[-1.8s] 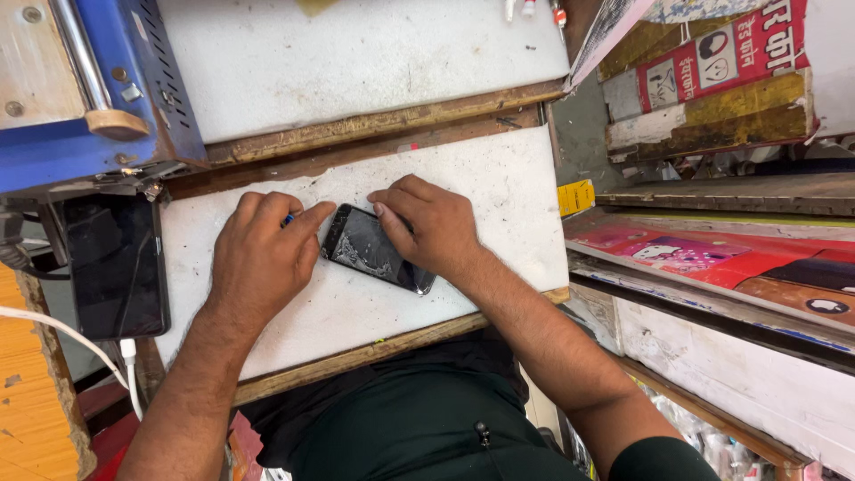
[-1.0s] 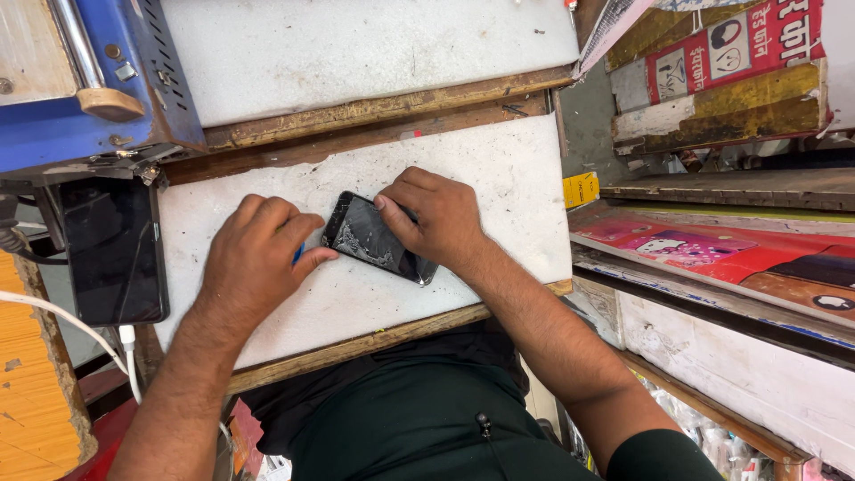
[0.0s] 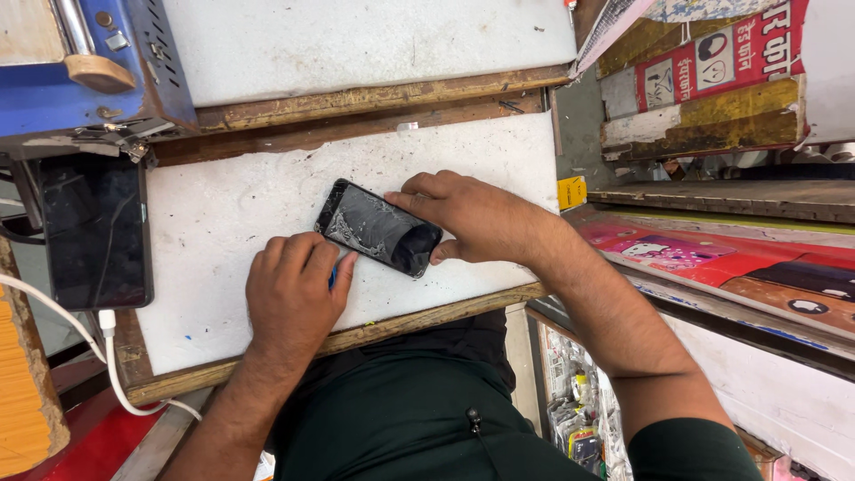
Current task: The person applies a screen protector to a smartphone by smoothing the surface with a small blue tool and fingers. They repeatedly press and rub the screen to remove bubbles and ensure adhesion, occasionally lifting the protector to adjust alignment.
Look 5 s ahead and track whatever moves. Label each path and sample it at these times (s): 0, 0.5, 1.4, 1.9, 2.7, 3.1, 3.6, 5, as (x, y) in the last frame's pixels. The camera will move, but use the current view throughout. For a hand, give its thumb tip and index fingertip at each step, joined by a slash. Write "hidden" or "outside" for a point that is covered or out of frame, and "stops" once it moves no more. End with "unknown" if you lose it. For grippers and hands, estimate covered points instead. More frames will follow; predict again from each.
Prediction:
small round blue spool with yellow label: (321, 277) (320, 273) (312, 279) (312, 279) (300, 280) (295, 280) (294, 282) (262, 267)
left hand: (354, 258)/(332, 252) (355, 259)/(331, 250) (349, 278)/(332, 262) (348, 277)/(335, 258) (340, 280)/(335, 258) (335, 282)/(326, 264) (336, 288)/(319, 282) (411, 285)/(408, 206)
right hand: (438, 266)/(384, 195) (438, 265)/(412, 206) (437, 267)/(422, 212) (435, 264)/(445, 223) (437, 252)/(458, 221) (437, 251)/(467, 222) (433, 250)/(458, 215) (428, 218)/(457, 224)

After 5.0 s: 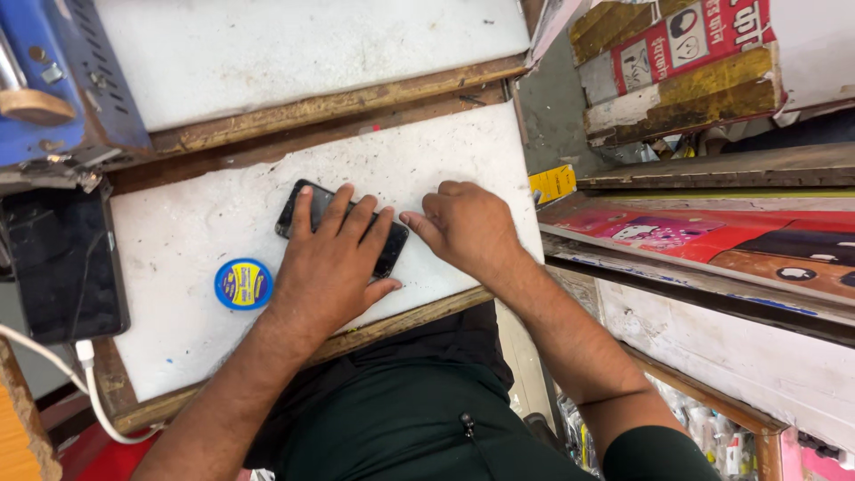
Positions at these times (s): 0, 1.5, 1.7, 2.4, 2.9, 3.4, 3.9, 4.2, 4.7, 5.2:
small round blue spool with yellow label: (243, 285) hidden (267, 274) stops
left hand: (396, 289)/(385, 210) (302, 271)/(296, 244) (297, 285)/(296, 249) (387, 244)/(367, 196) (404, 249)/(401, 209) (381, 294)/(380, 216) (387, 289)/(388, 222) (393, 259)/(397, 246) (382, 300)/(378, 223) (378, 290)/(370, 215)
right hand: (408, 221)/(437, 224) (451, 245)/(459, 225) (430, 239)/(429, 213) (484, 204)/(493, 166) (563, 154)/(541, 199) (713, 166)/(666, 200) (487, 236)/(488, 219) (415, 272)/(422, 285) (486, 265)/(507, 272) (416, 227)/(450, 234)

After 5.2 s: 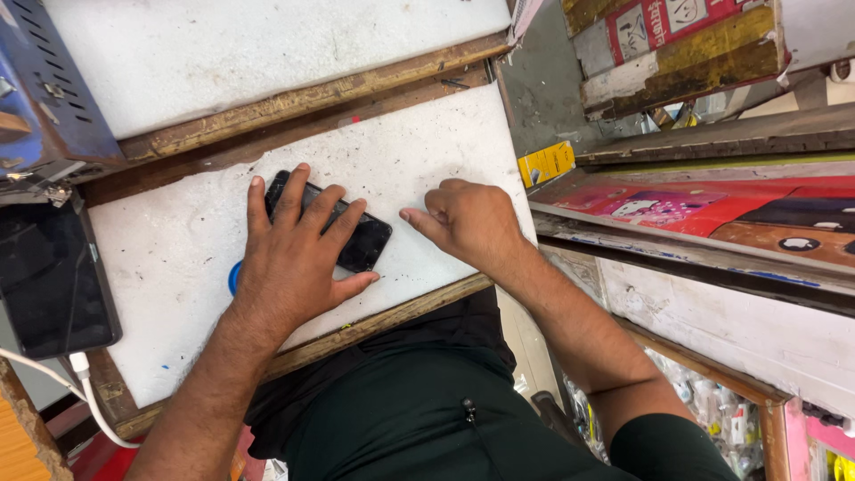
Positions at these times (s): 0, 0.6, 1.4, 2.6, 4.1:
small round blue spool with yellow label: (252, 281) (263, 279) (277, 277) (185, 331) (185, 331)
left hand: (373, 285)/(360, 209) (377, 281)/(358, 206) (304, 274)/(292, 249) (368, 284)/(354, 205) (370, 285)/(361, 209)
right hand: (408, 219)/(442, 224) (465, 266)/(491, 273) (349, 275)/(363, 204) (478, 220)/(474, 213) (460, 219)/(445, 245)

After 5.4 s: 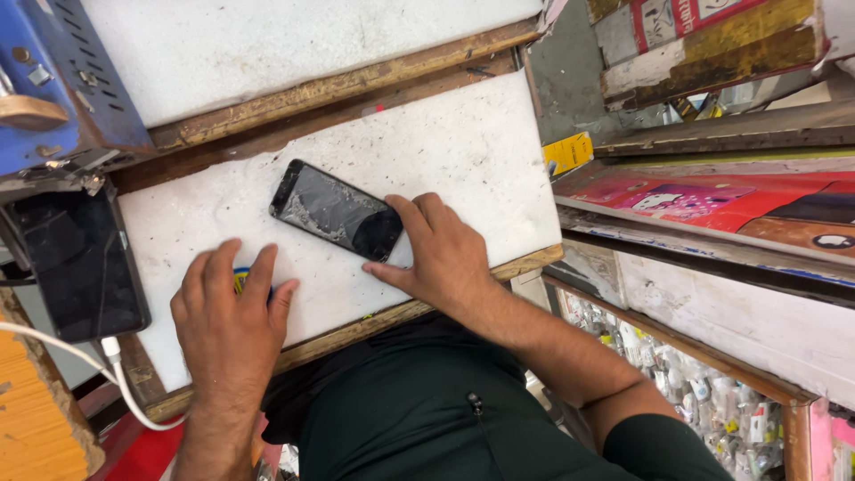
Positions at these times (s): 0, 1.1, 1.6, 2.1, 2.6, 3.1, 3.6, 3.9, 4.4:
small round blue spool with yellow label: (246, 289) (207, 350) (207, 341) (207, 341) (207, 341) (207, 341) (207, 341) (207, 341) (208, 328)
left hand: (297, 287)/(272, 249) (250, 343)/(224, 312) (392, 268)/(381, 193) (391, 271)/(381, 200) (394, 271)/(387, 200) (391, 272)/(385, 203) (394, 272)/(386, 200) (383, 263)/(370, 178) (251, 322)/(228, 294)
right hand: (373, 271)/(394, 199) (422, 229)/(428, 206) (488, 157)/(475, 185) (434, 220)/(451, 224) (499, 271)/(515, 278) (542, 210)/(530, 234) (486, 229)/(513, 238) (616, 241)/(627, 244) (488, 212)/(508, 175)

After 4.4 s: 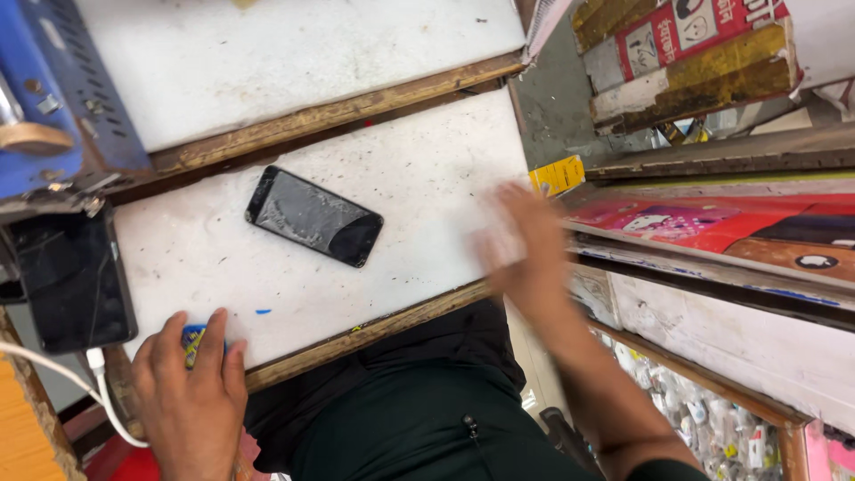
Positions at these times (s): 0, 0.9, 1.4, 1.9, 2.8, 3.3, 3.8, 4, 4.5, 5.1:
black smartphone with cracked screen: (314, 216) (310, 234) (324, 247) (327, 234) (351, 256) (352, 242) (357, 235) stops
small round blue spool with yellow label: (199, 347) (309, 445) (243, 447) (288, 330) hidden hidden (322, 200) (321, 193) (318, 175) (323, 177)
left hand: (243, 342)/(221, 313) (337, 420)/(336, 379) (270, 429)/(274, 414) (321, 306)/(311, 294) (329, 243)/(352, 213) (325, 223)/(345, 196) (345, 208)/(370, 181) (348, 200)/(371, 159) (347, 182)/(364, 146) (349, 188)/(364, 165)
right hand: (479, 232)/(497, 196) (363, 267)/(381, 233) (371, 291)/(383, 237) (341, 243)/(306, 241) (400, 199)/(393, 224) (393, 191)/(391, 198) (421, 138)/(411, 178) (379, 157)/(380, 175) (384, 165)/(383, 167) (403, 178)/(402, 178)

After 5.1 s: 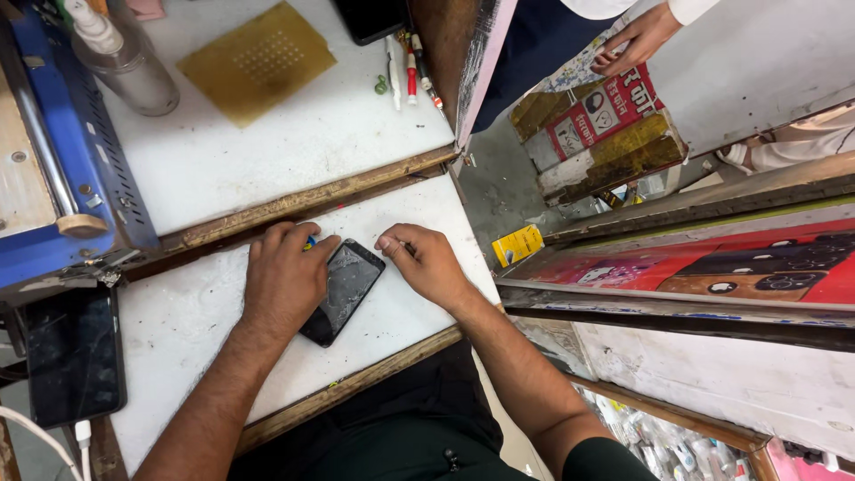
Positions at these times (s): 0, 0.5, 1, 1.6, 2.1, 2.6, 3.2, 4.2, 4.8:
small round blue spool with yellow label: (306, 243) (298, 244) (305, 249) (308, 247) (312, 253) (284, 291) hidden (283, 334) (284, 334)
left hand: (328, 254)/(341, 233) (322, 251)/(336, 231) (329, 258)/(341, 240) (329, 260)/(339, 242) (330, 273)/(337, 250) (311, 301)/(316, 277) (330, 357)/(329, 285) (329, 357)/(313, 296) (333, 354)/(317, 295)
right hand: (375, 240)/(374, 241) (358, 240)/(358, 237) (377, 246)/(374, 242) (380, 240)/(380, 236) (396, 252)/(396, 249) (401, 257)/(420, 256) (388, 246)/(385, 239) (411, 209)/(415, 237) (373, 244)/(384, 242)

